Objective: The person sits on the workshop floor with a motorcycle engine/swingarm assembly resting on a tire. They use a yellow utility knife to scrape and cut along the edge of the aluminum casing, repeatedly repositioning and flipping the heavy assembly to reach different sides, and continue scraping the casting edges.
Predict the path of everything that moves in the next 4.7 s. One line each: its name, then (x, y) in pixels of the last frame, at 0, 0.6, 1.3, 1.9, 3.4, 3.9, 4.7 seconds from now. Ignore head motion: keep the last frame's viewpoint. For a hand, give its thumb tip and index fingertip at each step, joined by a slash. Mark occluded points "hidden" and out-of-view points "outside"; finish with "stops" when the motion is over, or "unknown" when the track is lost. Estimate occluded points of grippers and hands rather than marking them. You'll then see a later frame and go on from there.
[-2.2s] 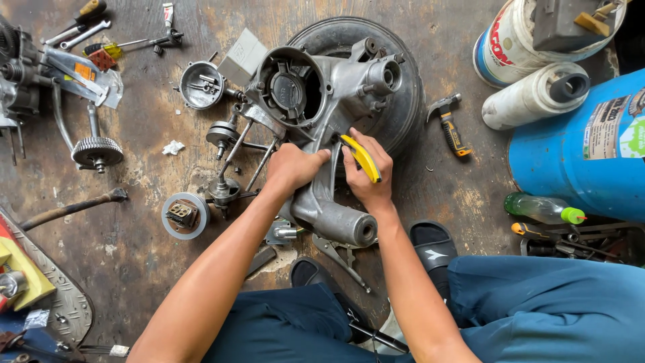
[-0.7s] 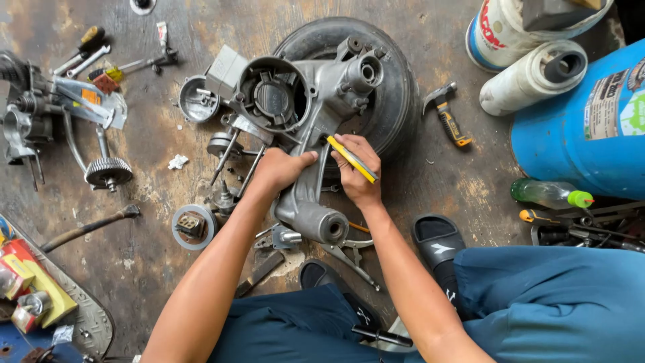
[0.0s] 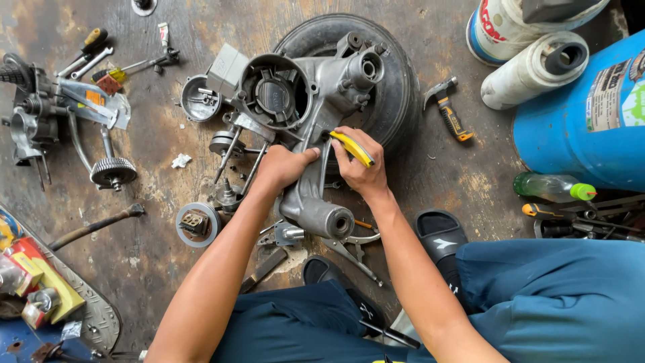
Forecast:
right hand: (332, 139)/(333, 129) (329, 142)/(330, 131) (342, 131)/(340, 125) (342, 138)/(344, 133) (333, 148)/(333, 135) (333, 141)/(340, 131) (333, 144)/(343, 137)

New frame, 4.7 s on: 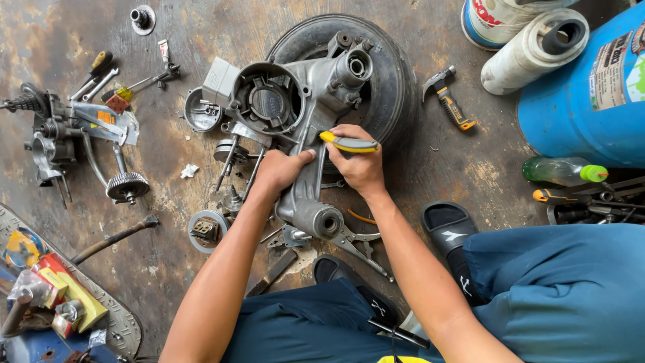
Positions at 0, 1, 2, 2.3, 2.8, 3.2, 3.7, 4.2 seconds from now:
aluminum engine casing with swingarm: (308, 121) (305, 117) (303, 115) (305, 111) (305, 47) (331, 55) (290, 71) (288, 77)
yellow utility knife: (349, 142) (333, 129) (324, 118) (406, 66) (439, 54) (452, 67) (450, 77) (435, 58)
left hand: (315, 155)/(291, 167) (311, 157)/(289, 168) (311, 153)/(290, 165) (311, 158)/(288, 167) (296, 125)/(258, 118) (268, 103)/(265, 110) (286, 144)/(251, 142) (288, 151)/(257, 148)
right hand: (324, 143)/(333, 135) (314, 132)/(313, 128) (309, 127)/(311, 122) (393, 60)/(383, 76) (390, 50)/(409, 69) (397, 68)/(420, 75) (376, 70)/(412, 90) (367, 58)/(400, 74)

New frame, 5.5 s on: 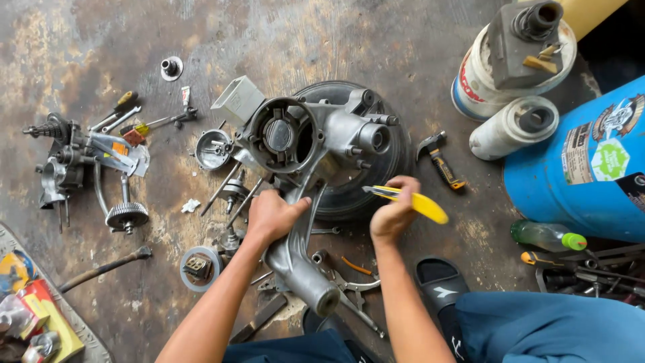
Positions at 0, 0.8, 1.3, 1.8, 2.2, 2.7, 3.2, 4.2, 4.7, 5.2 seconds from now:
yellow utility knife: (413, 202) (347, 214) (342, 214) stops
left hand: (311, 206)/(288, 208) (323, 201)/(301, 206) (323, 202)/(301, 208) (324, 202)/(302, 208) (325, 203)/(302, 208) (324, 202)/(302, 210) stops
right hand: (408, 187)/(392, 185) (337, 199)/(345, 198) stops

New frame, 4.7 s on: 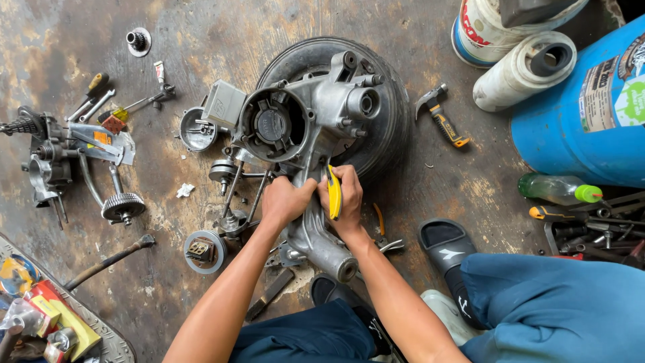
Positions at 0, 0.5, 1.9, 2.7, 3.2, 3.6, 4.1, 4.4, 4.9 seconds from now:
yellow utility knife: (334, 193) (333, 188) (349, 182) (352, 173) (350, 172) (349, 173) (348, 172) (342, 179) (339, 181)
left hand: (313, 185)/(294, 194) (315, 184)/(295, 193) (313, 183)/(296, 190) (311, 180)/(297, 192) (305, 181)/(294, 192) stops
right hand: (324, 176)/(333, 176) (326, 174)/(336, 176) (331, 172)/(339, 159) (330, 169)/(335, 158) stops

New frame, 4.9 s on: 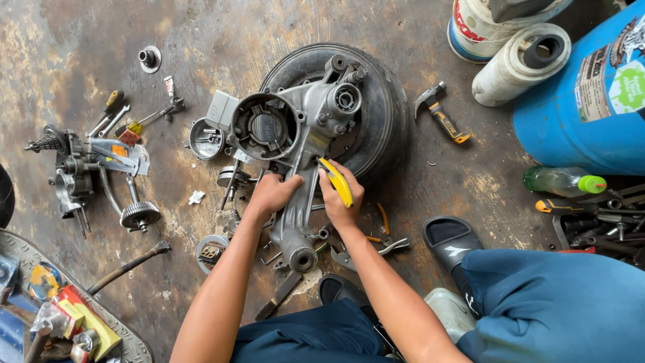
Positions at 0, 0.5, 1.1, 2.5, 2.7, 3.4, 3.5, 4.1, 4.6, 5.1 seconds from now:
aluminum engine casing with swingarm: (300, 139) (301, 140) (300, 141) (297, 148) (285, 149) (296, 144) (296, 145) (293, 137) (286, 130) (317, 108)
yellow utility knife: (337, 182) (334, 183) (335, 184) (379, 130) (382, 133) (406, 149) (404, 150) (429, 168) (419, 142) (420, 113)
left hand: (301, 181)/(292, 193) (301, 183)/(291, 196) (299, 182)/(291, 194) (309, 197)/(292, 198) (301, 205)/(286, 205) (297, 207)/(278, 203) (297, 206)/(279, 201) (292, 210)/(276, 199) (297, 182)/(272, 193) (252, 134)/(241, 121)
right hand: (319, 173)/(330, 162) (318, 170)/(331, 167) (318, 175)/(326, 167) (370, 127)/(367, 138) (367, 128)/(362, 141) (391, 146)/(383, 158) (385, 144)/(374, 130) (388, 161)/(401, 146) (385, 125)/(387, 132) (375, 105)/(390, 121)

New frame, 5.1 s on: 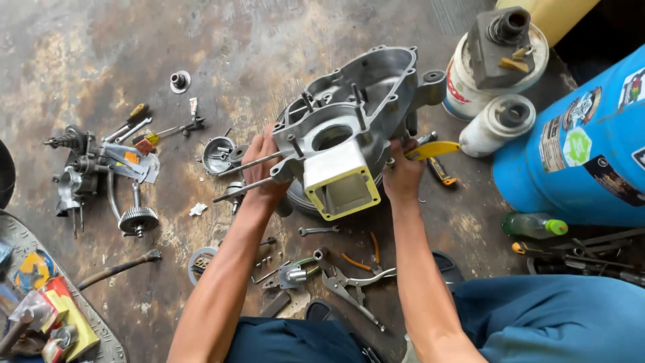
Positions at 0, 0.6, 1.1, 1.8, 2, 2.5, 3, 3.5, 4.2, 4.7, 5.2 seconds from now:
aluminum engine casing with swingarm: (348, 131) (332, 144) (322, 149) (323, 148) (323, 147) (324, 145) (323, 144) (325, 146) (329, 150) (327, 150) (323, 152)
yellow utility knife: (431, 150) (426, 145) (378, 217) (337, 197) (333, 197) (329, 197) (338, 198) (338, 197) (398, 205) (397, 207) (384, 231)
left hand: (290, 143)/(283, 130) (320, 191)/(291, 185) (310, 190)/(290, 190) (313, 190)/(293, 185) (314, 191)/(294, 186) (314, 189)/(295, 184) (314, 190)/(294, 185) (314, 188)/(294, 184) (318, 192)/(296, 187) (318, 194)/(291, 189) (317, 200)/(295, 190)
right hand: (395, 138)/(405, 154) (385, 149)/(400, 161) (367, 203)/(365, 202) (329, 191)/(336, 182) (326, 190)/(335, 186) (322, 187)/(330, 184) (330, 190)/(337, 182) (331, 188)/(336, 181) (387, 200)/(385, 201) (387, 218)/(413, 214) (323, 190)/(323, 185)

